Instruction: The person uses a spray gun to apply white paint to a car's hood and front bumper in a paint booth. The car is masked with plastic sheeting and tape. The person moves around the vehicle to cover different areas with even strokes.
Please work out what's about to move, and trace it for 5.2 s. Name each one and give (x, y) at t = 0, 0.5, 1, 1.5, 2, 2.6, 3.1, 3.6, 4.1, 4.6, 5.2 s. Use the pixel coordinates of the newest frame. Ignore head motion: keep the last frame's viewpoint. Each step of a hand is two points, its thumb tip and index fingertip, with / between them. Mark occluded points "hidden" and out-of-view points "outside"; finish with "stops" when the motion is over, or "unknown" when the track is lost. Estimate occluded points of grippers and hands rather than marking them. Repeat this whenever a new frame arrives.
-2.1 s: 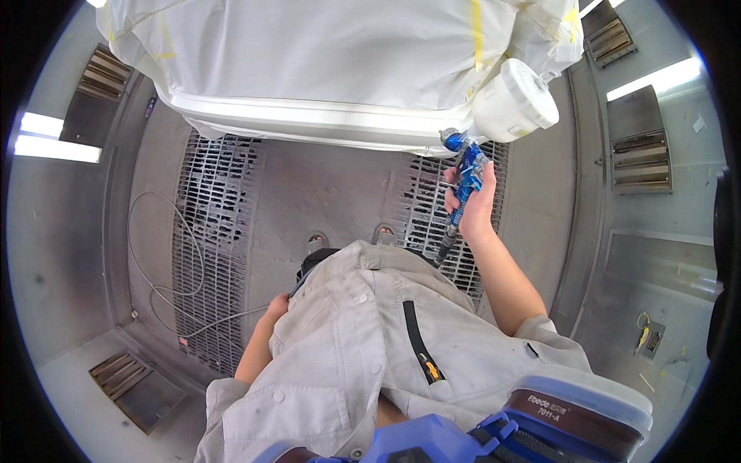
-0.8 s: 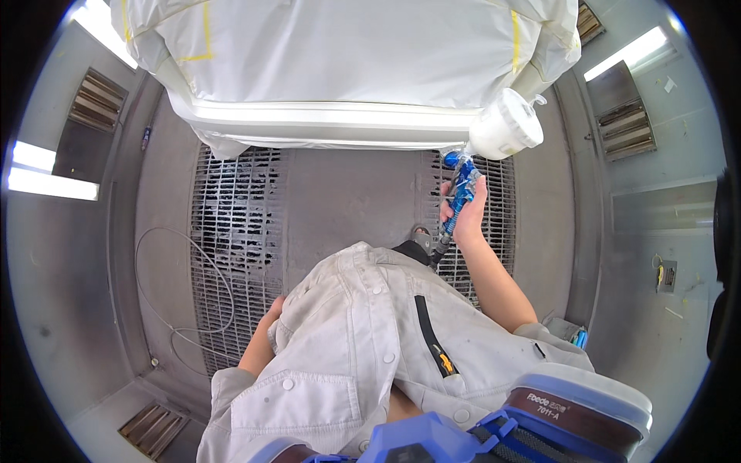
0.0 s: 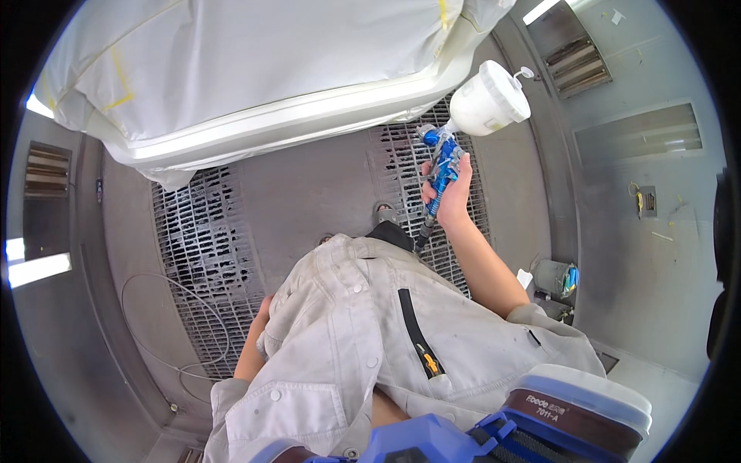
blue spray gun with white paint cup: (447, 149) (484, 132) (503, 118) (513, 111) (509, 110) (507, 109) (506, 108) (506, 108) (507, 110) (501, 108) (499, 109)
long air hose: (203, 376) (206, 373) (228, 370) (244, 371) (255, 371) (280, 376) (290, 358) (288, 362) (282, 365) (286, 360) (295, 351)
left hand: (286, 298)/(285, 296) (304, 288)/(301, 285) (321, 283)/(316, 282) (334, 280)/(329, 279) (334, 286)/(330, 285) (335, 289)/(332, 286) (341, 295)/(337, 292) (339, 292)/(333, 289) (331, 292)/(328, 289) (337, 298)/(332, 296) (339, 284)/(331, 283)
right hand: (467, 154)/(432, 159) (504, 136)/(471, 142) (520, 124)/(489, 131) (529, 117)/(499, 125) (526, 115)/(496, 124) (524, 115)/(493, 125) (520, 112)/(494, 123) (522, 113)/(495, 122) (523, 114)/(495, 123) (517, 111)/(491, 120) (514, 113)/(488, 125)

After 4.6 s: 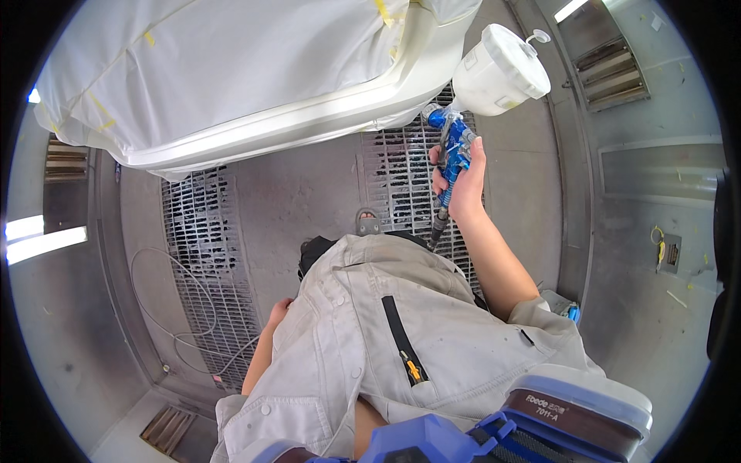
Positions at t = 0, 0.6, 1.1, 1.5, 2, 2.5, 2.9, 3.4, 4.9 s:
blue spray gun with white paint cup: (455, 132) (452, 133) (451, 140) (445, 141) (429, 144) (425, 152) (425, 152) (438, 133) (423, 114)
long air hose: (241, 352) (243, 347) (315, 266) (335, 303) (317, 304) (312, 306) (333, 254) (348, 255) (390, 268)
cream wiping cloth: hidden hidden (278, 267) (283, 307) (268, 304) (263, 305) (342, 238) (378, 241) (363, 267)
left hand: (297, 304)/(295, 301) (294, 294)/(290, 291) (289, 262)/(286, 262) (302, 271)/(298, 280) (287, 270)/(280, 279) (284, 271)/(277, 280) (357, 225)/(365, 225) (407, 219)/(411, 222) (377, 272)/(377, 267)
right hand: (478, 137)/(439, 148) (475, 138)/(436, 154) (475, 143)/(430, 158) (476, 146)/(424, 152) (459, 152)/(407, 160) (454, 158)/(405, 168) (454, 160)/(399, 168) (465, 139)/(422, 157) (447, 103)/(412, 123)

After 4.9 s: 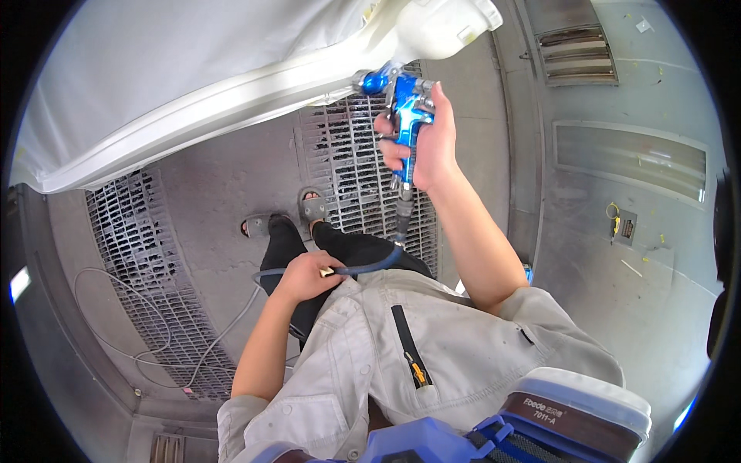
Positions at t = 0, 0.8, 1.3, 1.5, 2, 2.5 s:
blue spray gun with white paint cup: (406, 95) (448, 98) (426, 119) (427, 124) (419, 125) (456, 82)
long air hose: (357, 270) (367, 265) (286, 254) (289, 252) (290, 256) (342, 257)
cream wiping cloth: (325, 272) (276, 278) (353, 275) (361, 271) (367, 268) (288, 297)
left hand: (344, 277)/(341, 269) (340, 277)/(351, 268) (390, 246)/(394, 234) (401, 245)/(401, 228) (388, 226)/(398, 225) (309, 271)/(301, 265)
right hand: (439, 84)/(392, 106) (476, 100)/(423, 111) (461, 122)/(403, 146) (465, 131)/(403, 154) (455, 134)/(396, 154) (485, 85)/(433, 92)

